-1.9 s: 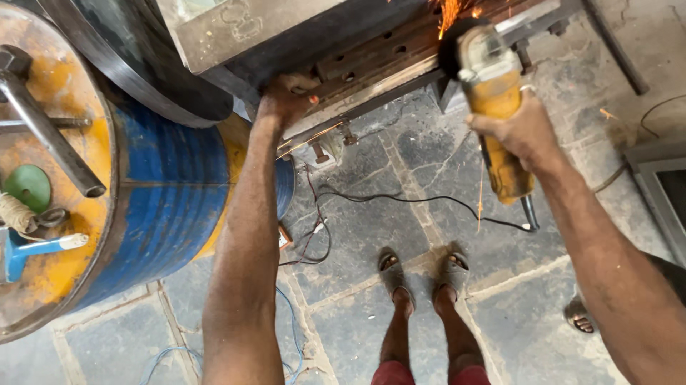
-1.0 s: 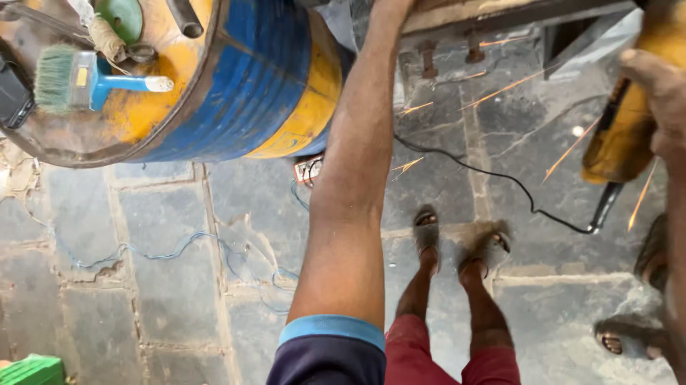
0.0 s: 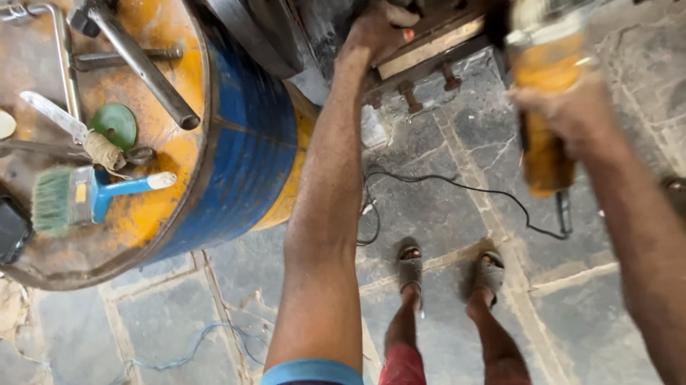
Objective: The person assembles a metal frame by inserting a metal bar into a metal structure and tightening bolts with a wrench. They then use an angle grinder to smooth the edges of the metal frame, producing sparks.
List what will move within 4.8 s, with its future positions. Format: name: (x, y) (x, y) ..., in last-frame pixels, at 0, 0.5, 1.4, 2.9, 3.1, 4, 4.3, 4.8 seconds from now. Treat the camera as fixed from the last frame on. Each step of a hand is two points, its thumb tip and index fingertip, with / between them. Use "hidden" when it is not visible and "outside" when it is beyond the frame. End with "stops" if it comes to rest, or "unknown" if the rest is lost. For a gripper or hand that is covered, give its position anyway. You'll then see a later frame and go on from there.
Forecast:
yellow corded angle grinder: (547, 83) (519, 94) (610, 61) (659, 52) (640, 58) (596, 65) (683, 42) (664, 55)
left hand: (410, 44)/(412, 27) (403, 35)/(409, 16) (398, 32)/(405, 11) (400, 41)/(410, 17) (395, 39)/(405, 15) (396, 36)/(408, 12) (393, 39)/(404, 15) (386, 38)/(398, 13)
right hand: (517, 96)/(539, 80) (490, 107)/(516, 85) (576, 60)/(603, 54) (621, 47)/(664, 22) (593, 61)/(619, 38) (562, 74)/(583, 56) (646, 42)/(676, 19) (624, 58)/(642, 39)

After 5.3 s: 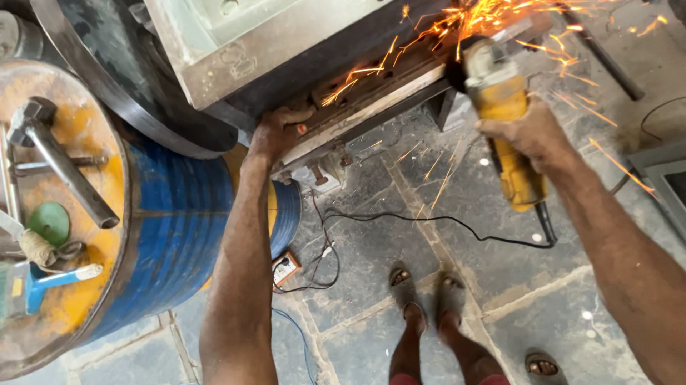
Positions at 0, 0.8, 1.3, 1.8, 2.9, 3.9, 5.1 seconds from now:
yellow corded angle grinder: (505, 120) (506, 113) (552, 88) (537, 101) (542, 96) (537, 88) (556, 89)
right hand: (482, 129)/(498, 108) (480, 122)/(492, 100) (528, 87)/(534, 76) (516, 104)/(524, 93) (520, 92)/(528, 85) (512, 94)/(527, 75) (531, 97)/(543, 79)

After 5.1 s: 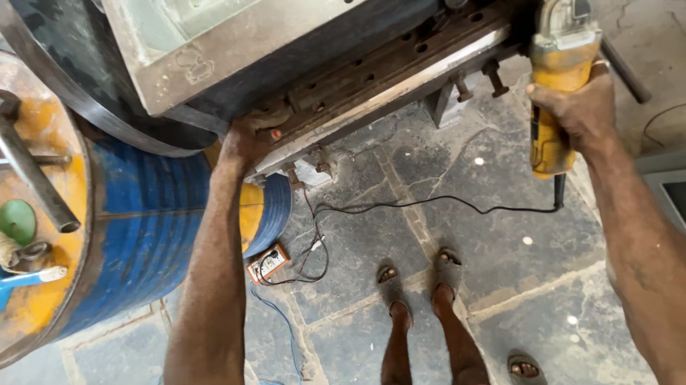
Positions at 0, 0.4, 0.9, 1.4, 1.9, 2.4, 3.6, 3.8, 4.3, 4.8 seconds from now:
yellow corded angle grinder: (560, 86) (530, 90) (522, 94) (511, 92) (490, 108) (474, 120) (441, 144) (405, 161) (429, 156) (383, 179)
left hand: (277, 137)/(284, 114) (271, 137)/(285, 117) (274, 135)/(282, 116) (276, 133)/(280, 113) (278, 130)/(283, 113) (280, 130)/(285, 112) (293, 133)/(295, 115) (283, 140)/(296, 114) (285, 142)/(292, 124) (284, 142)/(291, 126)
right hand: (532, 94)/(545, 73) (501, 101)/(518, 77) (495, 102)/(509, 88) (483, 97)/(498, 78) (462, 114)/(478, 86) (447, 128)/(467, 98) (415, 152)/(437, 129) (382, 173)/(398, 151) (402, 162)/(426, 138) (359, 190)/(381, 163)

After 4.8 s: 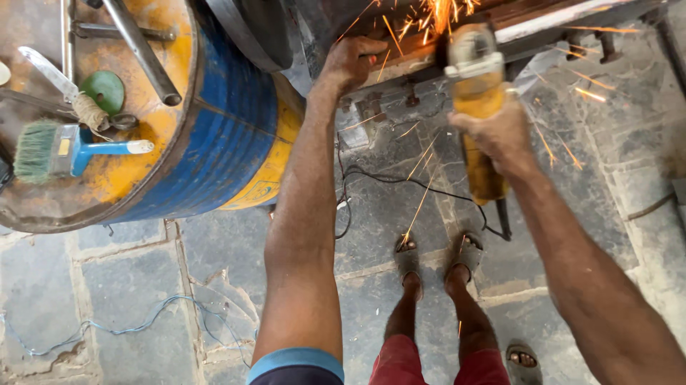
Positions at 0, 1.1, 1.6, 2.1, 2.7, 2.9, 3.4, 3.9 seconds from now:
yellow corded angle grinder: (480, 111) (541, 117) (592, 115) (641, 138) (615, 157) (582, 156) (506, 131) (522, 120)
left hand: (371, 57)/(384, 41) (381, 94)/(380, 57) (567, 237)/(550, 166) (545, 249)/(567, 203) (660, 258)/(609, 229) (615, 251)/(588, 213) (547, 205)/(526, 180) (559, 190)/(553, 173)
right hand: (453, 117)/(480, 95) (514, 121)/(532, 103) (561, 112)/(573, 93) (613, 125)/(617, 104) (591, 162)/(588, 143) (581, 164)/(559, 151) (499, 133)/(503, 132) (513, 118)/(516, 120)

